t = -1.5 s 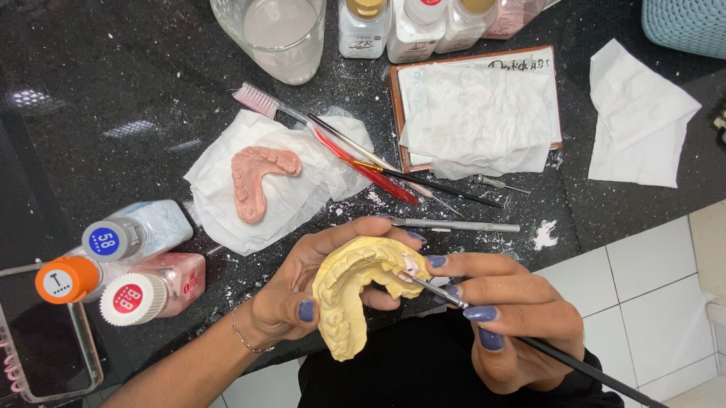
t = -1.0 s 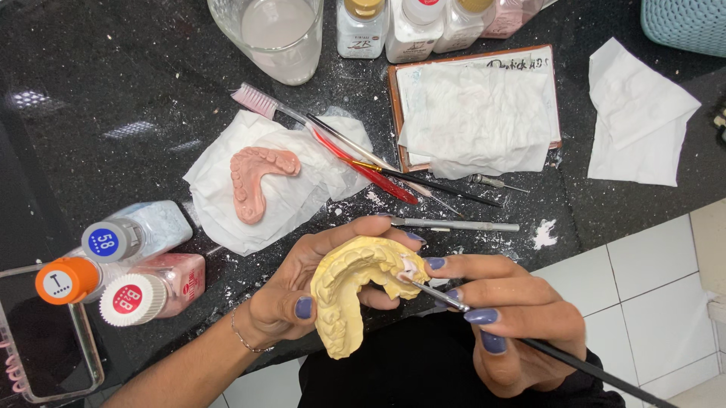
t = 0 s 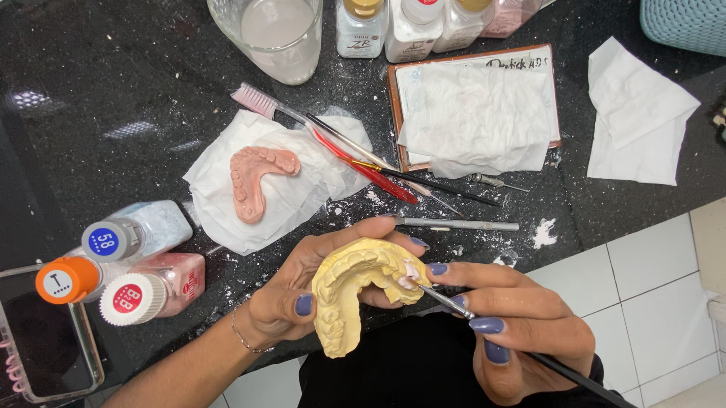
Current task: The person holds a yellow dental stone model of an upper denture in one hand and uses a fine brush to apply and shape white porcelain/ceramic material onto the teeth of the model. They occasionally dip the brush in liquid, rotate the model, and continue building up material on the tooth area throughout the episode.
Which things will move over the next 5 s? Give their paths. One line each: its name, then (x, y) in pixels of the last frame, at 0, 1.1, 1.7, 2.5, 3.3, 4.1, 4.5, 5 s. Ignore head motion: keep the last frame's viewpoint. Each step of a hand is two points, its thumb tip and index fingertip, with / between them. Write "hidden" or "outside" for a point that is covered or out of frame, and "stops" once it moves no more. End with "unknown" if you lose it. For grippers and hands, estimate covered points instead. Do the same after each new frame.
yellow dental stone model: (358, 283) (358, 285) (358, 284) (358, 284) (358, 283) (357, 262) (362, 235) (341, 222)
long black-handled fine brush: (538, 356) (543, 368) (540, 368) (538, 369) (539, 368) (549, 116) outside (561, 80)
left hand: (310, 293)/(395, 220) (302, 291)/(402, 229) (306, 285)/(401, 228) (308, 284)/(403, 230) (304, 284)/(402, 229) (313, 213)/(417, 226) (321, 194)/(418, 208) (292, 182)/(387, 171)
right hand: (498, 330)/(508, 315) (531, 361)/(529, 334) (506, 344)/(497, 342) (505, 358)/(488, 343) (503, 359)/(486, 344) outside outside (492, 110)/(495, 105)

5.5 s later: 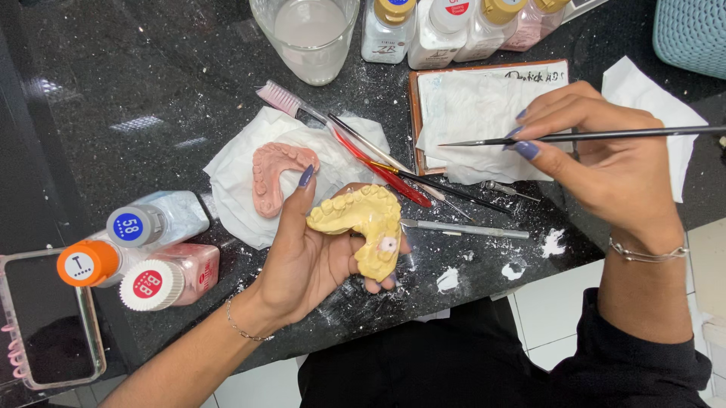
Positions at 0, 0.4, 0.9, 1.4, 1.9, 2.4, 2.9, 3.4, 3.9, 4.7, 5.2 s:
yellow dental stone model: (363, 224) (362, 246) (361, 251) (367, 262) (369, 265) (370, 266) (371, 269) stops
long black-handled fine brush: (584, 136) (569, 167) (570, 259) (522, 298) (515, 319) (515, 323) (515, 320) (518, 309) (519, 311) (520, 311) (526, 305)
left hand: (309, 175)/(391, 201) (308, 176)/(395, 233) (318, 178)/(389, 242) (346, 195)/(390, 259) (352, 200)/(392, 257) (353, 202)/(394, 258) (355, 204)/(396, 259) (355, 207)/(395, 262) stops
right hand: (524, 153)/(522, 136) (502, 165)/(507, 155) (489, 241)/(507, 226) (444, 311)/(432, 303) (428, 318)/(421, 306) (423, 320)/(417, 307) (433, 315)/(424, 307) (438, 310)/(428, 306) (438, 310)/(426, 306) (437, 312)/(425, 309) (448, 309)/(434, 308)

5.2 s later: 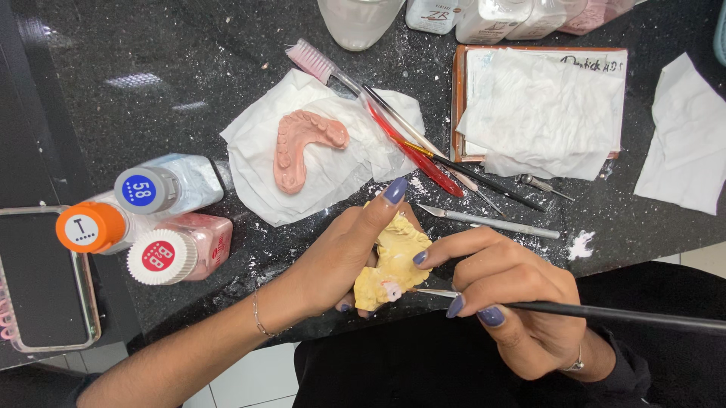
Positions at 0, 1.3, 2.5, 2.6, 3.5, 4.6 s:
yellow dental stone model: (392, 260) (395, 245) (393, 246) stops
long black-handled fine brush: (565, 309) (570, 319) (527, 355) (526, 357) (531, 362) (516, 362)
left hand: (385, 194)/(412, 254) (371, 186)/(415, 222) (376, 198)/(412, 223) (377, 195)/(410, 225) (378, 199)/(409, 221) (364, 204)/(410, 225)
right hand: (477, 307)/(460, 303) (497, 295)/(489, 284) (459, 321)/(452, 308) (459, 323)/(451, 308) (449, 321)/(439, 307) (454, 330)/(451, 310)

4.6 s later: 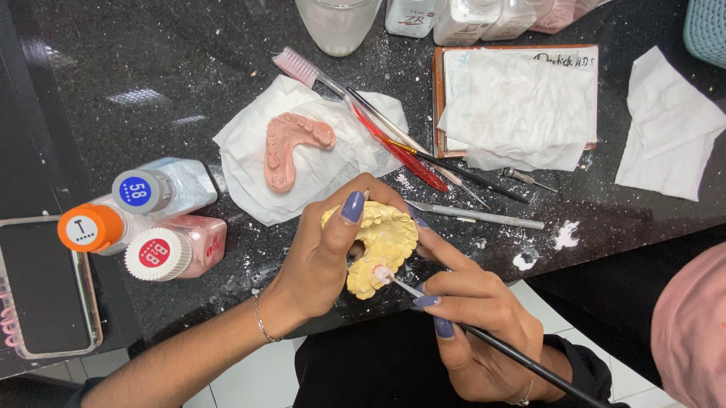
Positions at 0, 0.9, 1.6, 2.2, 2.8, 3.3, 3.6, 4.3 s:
yellow dental stone model: (378, 244) (365, 261) (347, 196) (368, 198) (395, 195) (360, 197) (344, 183) (364, 193)
long black-handled fine brush: (504, 348) (563, 276) (435, 169) (435, 169) (435, 169) (435, 169) (435, 169) (635, 187)
left hand: (349, 198)/(398, 221) (346, 244)/(395, 232) (362, 198)/(366, 161) (398, 229)/(387, 166) (419, 229)/(411, 162) (396, 233)/(375, 158) (392, 232)/(346, 141) (399, 255)/(368, 142)
right hand: (443, 319)/(439, 300) (519, 222)/(524, 209) (514, 163)/(514, 127) (615, 350)/(680, 380) unknown

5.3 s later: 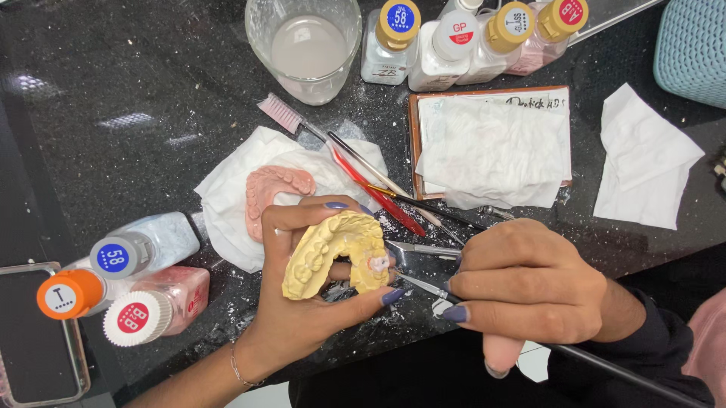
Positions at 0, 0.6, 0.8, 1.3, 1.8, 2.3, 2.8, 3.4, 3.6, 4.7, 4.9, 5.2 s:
long black-handled fine brush: (550, 342) (523, 342) (568, 312) (555, 269) (561, 276) (555, 280) (553, 279) (557, 279) (557, 278) (558, 283) (558, 282) (561, 275)
left hand: (385, 293)/(330, 215) (385, 293)/(335, 215) (383, 295)/(348, 215) (379, 295)/(352, 212) (382, 284)/(335, 215) stops
right hand: (495, 380)/(464, 302) (483, 365)/(468, 297) (531, 335)/(530, 290) (457, 255)/(455, 233) (459, 275)/(437, 259) (448, 277)/(427, 262) (449, 277)/(427, 263) (447, 279)/(425, 264) (450, 276)/(427, 264) (448, 280)/(427, 266) (445, 281)/(427, 265) (457, 282)/(434, 268)

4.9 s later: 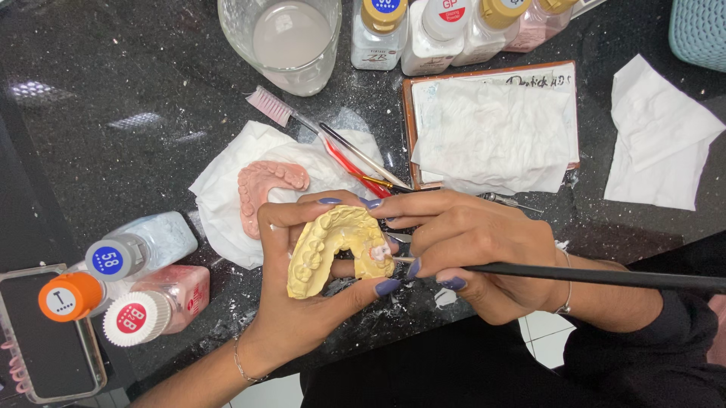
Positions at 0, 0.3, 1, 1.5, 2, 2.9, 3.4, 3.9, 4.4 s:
yellow dental stone model: (338, 246) (339, 248) (345, 264) (349, 265) (352, 265) (352, 263) (351, 260) (350, 261) (345, 257)
long black-handled fine brush: (558, 273) (561, 266) (552, 283) (550, 283) (548, 289) (549, 295) (550, 295) (545, 295) (558, 272)
left hand: (381, 282)/(327, 212) (382, 285)/(327, 212) (394, 300)/(329, 222) (394, 297)/(333, 221) (393, 295)/(335, 223) (393, 296)/(337, 219) (393, 294)/(336, 216) (393, 292)/(337, 218) (390, 285)/(336, 215)
right hand: (443, 274)/(425, 257) (455, 274)/(431, 260) (440, 282)/(423, 266) (427, 278)/(418, 258) (422, 281)/(414, 261) (420, 285)/(413, 268) (419, 278)/(417, 264) (422, 276)/(416, 259) (435, 271)/(425, 253)

